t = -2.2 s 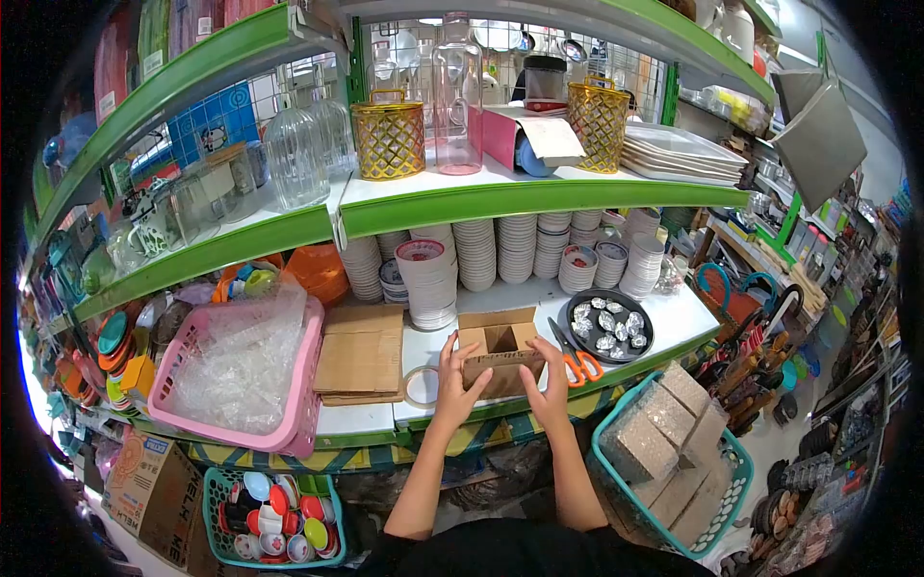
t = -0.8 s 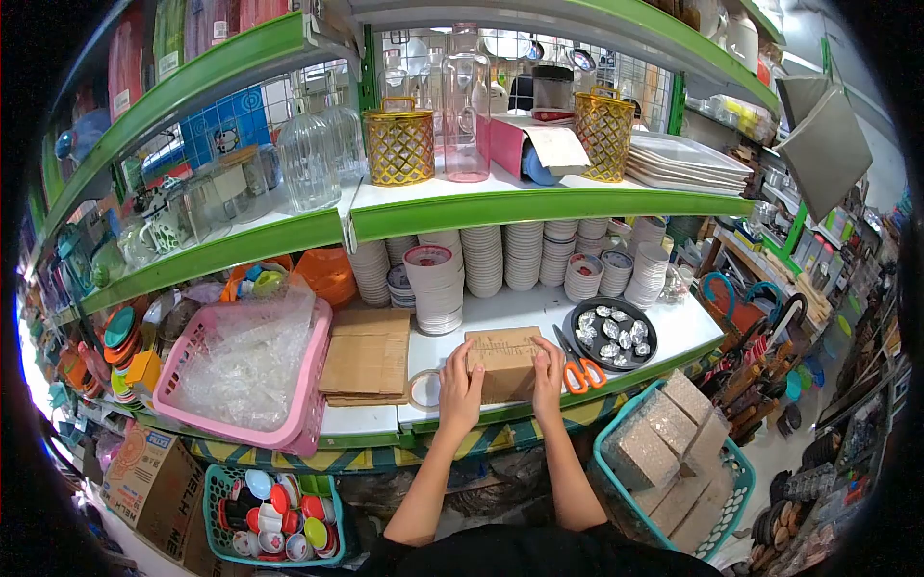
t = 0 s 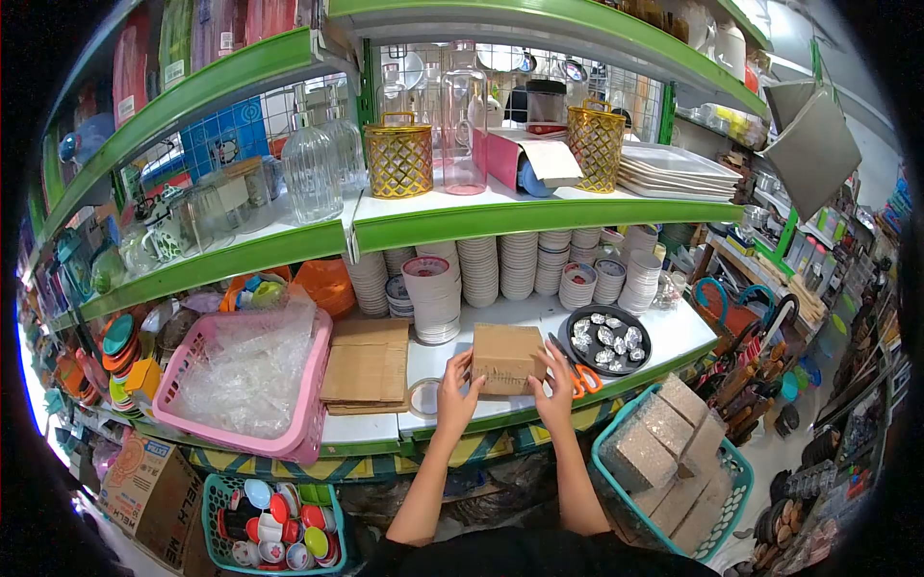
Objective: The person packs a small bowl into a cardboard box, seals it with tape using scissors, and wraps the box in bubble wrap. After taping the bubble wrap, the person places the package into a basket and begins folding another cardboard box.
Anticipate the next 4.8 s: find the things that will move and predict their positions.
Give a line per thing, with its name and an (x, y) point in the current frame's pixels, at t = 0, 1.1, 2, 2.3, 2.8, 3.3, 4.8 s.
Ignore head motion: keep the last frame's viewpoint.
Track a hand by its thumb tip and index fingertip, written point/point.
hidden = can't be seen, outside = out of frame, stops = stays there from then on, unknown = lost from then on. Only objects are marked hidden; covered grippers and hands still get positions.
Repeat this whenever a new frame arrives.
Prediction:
roll of clear tape: (427, 398) (432, 393) (512, 351) (530, 356) (557, 364) (566, 360) (470, 358)
left hand: (483, 377)/(471, 355) (454, 401)/(445, 394) (524, 384)/(517, 358) (535, 394)/(533, 365) (559, 407)/(559, 377) (565, 396)/(555, 338) (490, 388)/(458, 334)
right hand: (532, 378)/(539, 353) (527, 377)/(526, 355) (527, 372)/(527, 348) (545, 375)/(545, 348) (563, 382)/(568, 348) (571, 380)/(582, 348) (488, 373)/(492, 345)

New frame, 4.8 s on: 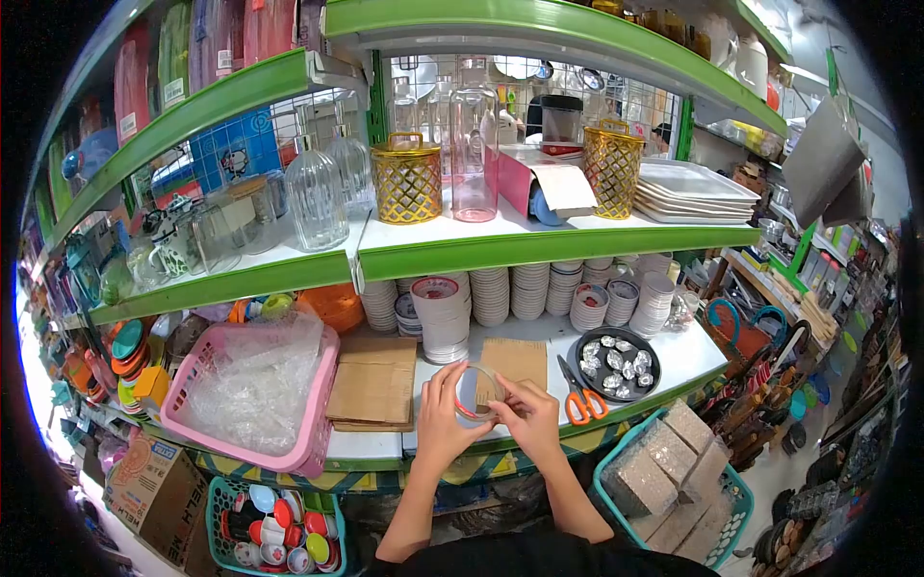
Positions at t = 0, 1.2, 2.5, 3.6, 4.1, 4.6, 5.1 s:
roll of clear tape: (474, 392) (471, 385) (473, 396) (455, 421) (465, 425) (473, 421) (500, 429)
left hand: (493, 418)/(463, 364) (479, 416)/(459, 362) (486, 426)/(450, 373) (471, 451)/(431, 397) (480, 455)/(441, 399) (487, 450)/(447, 396) (516, 456)/(472, 408)
right hand: (492, 404)/(497, 377) (485, 393)/(493, 366) (496, 405)/(501, 382) (470, 429)/(477, 407) (482, 433)/(490, 412) (490, 430)/(498, 400) (517, 438)/(524, 408)

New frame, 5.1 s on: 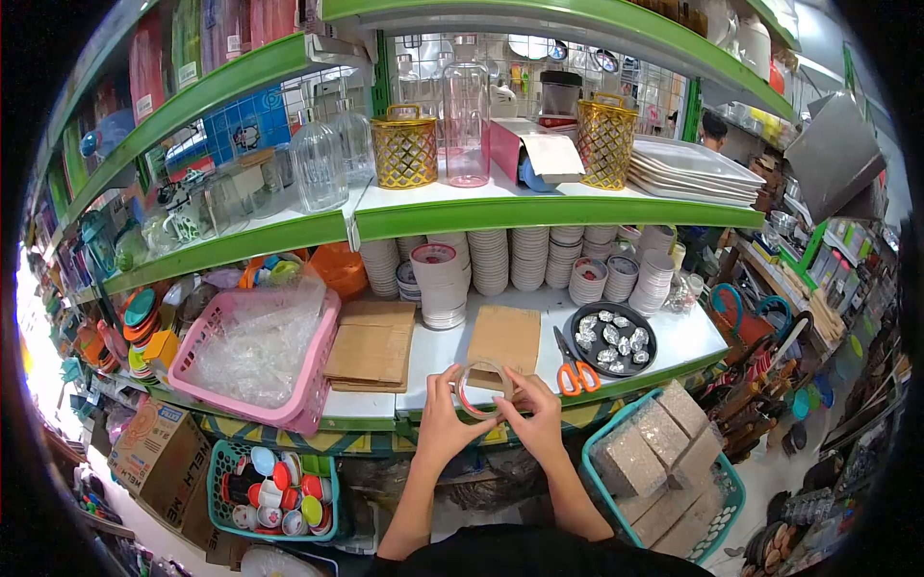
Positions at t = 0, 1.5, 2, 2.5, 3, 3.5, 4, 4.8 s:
roll of clear tape: (484, 389) (488, 404) (487, 398) (488, 399) (491, 406) (490, 411) (497, 419) (502, 415)
left hand: (499, 418)/(458, 367) (500, 432)/(469, 375) (499, 426)/(470, 369) (501, 432)/(472, 369) (504, 441)/(478, 377) (502, 442)/(475, 384) (508, 453)/(494, 388) (520, 446)/(505, 392)
right hand: (500, 399)/(507, 369) (506, 394)/(516, 391) (508, 391)/(517, 380) (518, 395)/(518, 389) (522, 395)/(524, 396) (519, 403)/(521, 401) (523, 401)/(528, 400) (521, 388)/(525, 386)

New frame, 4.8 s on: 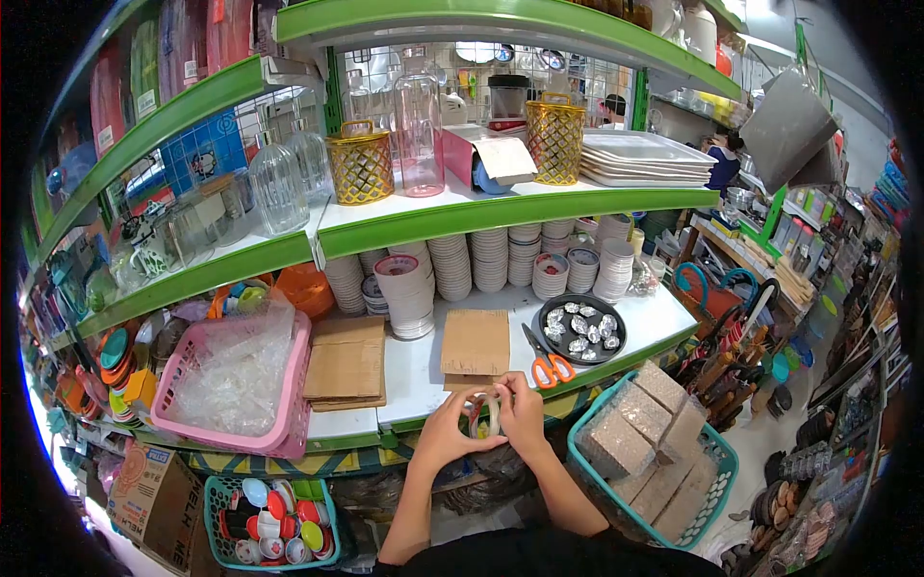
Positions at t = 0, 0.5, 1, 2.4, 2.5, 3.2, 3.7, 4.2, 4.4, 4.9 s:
left hand: (505, 442)/(483, 392) (498, 422)/(476, 388) (490, 400)/(480, 383) (486, 399)/(478, 373) (487, 400)/(479, 373) (485, 396)/(467, 374) stops
right hand: (498, 386)/(502, 383) (489, 372)/(495, 368) (482, 364)/(488, 358) (481, 365)/(489, 350) (481, 363)/(489, 351) (486, 365)/(490, 359) (480, 359)/(479, 355) (481, 357)/(479, 351) (476, 361)/(477, 352) (473, 359)/(478, 354)

